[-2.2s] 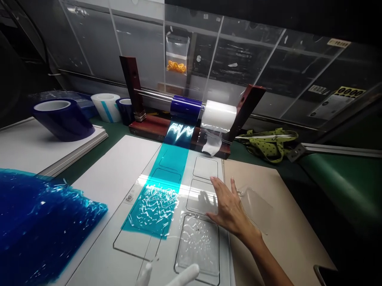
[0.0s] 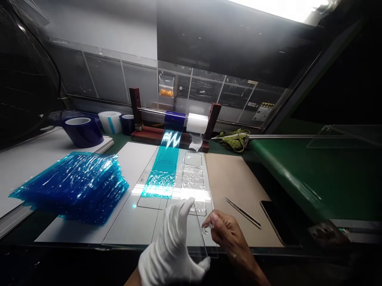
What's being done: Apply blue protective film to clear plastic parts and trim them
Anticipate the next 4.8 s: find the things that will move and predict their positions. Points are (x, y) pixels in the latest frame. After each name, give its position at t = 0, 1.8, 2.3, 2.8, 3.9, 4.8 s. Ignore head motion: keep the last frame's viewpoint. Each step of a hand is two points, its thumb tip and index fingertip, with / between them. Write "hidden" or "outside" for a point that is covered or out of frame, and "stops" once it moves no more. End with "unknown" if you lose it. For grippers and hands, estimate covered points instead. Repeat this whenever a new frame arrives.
metal tweezers-like trimming tool: (242, 212) (238, 207) hidden hidden (252, 218) (246, 201)
clear plastic part: (196, 237) (171, 248) outside outside (171, 249) (169, 190)
left hand: (199, 248)/(192, 200) (175, 278)/(171, 219) outside/(169, 267) outside/(165, 278) (178, 271)/(165, 217) (183, 192)/(156, 170)
right hand: (209, 211)/(204, 228) (230, 199)/(230, 198) outside outside (238, 205)/(237, 201) (199, 187)/(205, 161)

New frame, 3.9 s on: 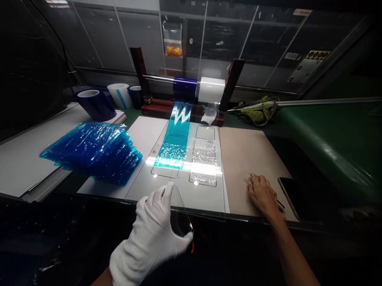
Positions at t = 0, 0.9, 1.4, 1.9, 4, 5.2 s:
metal tweezers-like trimming tool: (267, 193) (264, 176) hidden hidden (250, 164) (248, 164)
clear plastic part: (179, 211) (178, 160) (162, 146) (169, 137) hidden hidden
left hand: (186, 228)/(173, 184) (193, 163)/(165, 141) (167, 144)/(154, 142) (170, 132)/(166, 136) unknown
right hand: (253, 179)/(251, 176) (211, 160)/(218, 133) (211, 139)/(211, 114) (213, 140)/(215, 121) (246, 166)/(243, 170) (238, 167)/(238, 169)

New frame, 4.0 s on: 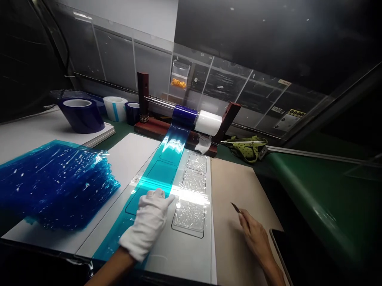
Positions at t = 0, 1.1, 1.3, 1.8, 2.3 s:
metal tweezers-like trimming tool: (245, 218) (243, 221) (238, 246) (229, 251) (233, 260)
clear plastic part with wrinkled film: (189, 216) (189, 216) (189, 216) (188, 216) (135, 154)
right hand: (238, 214)/(234, 216) (230, 213)/(229, 216) (221, 233)/(221, 236) (213, 233)/(216, 238) (223, 244)/(223, 248)

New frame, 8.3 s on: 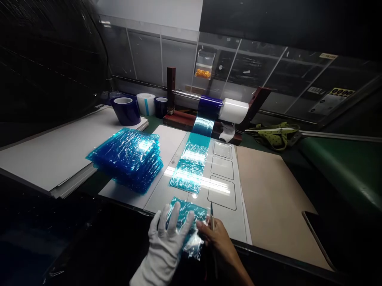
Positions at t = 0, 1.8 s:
metal tweezers-like trimming tool: (213, 225) (215, 165)
left hand: (183, 233)/(188, 212) (180, 170)/(177, 165)
right hand: (199, 221)/(196, 225) (201, 166)/(203, 164)

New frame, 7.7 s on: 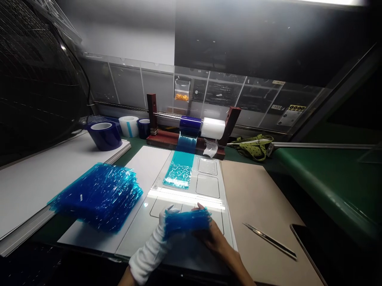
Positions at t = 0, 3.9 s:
bundle of blue film-covered parts: (187, 222) outside
right hand: (195, 233)/(197, 204) (214, 275)/(217, 247)

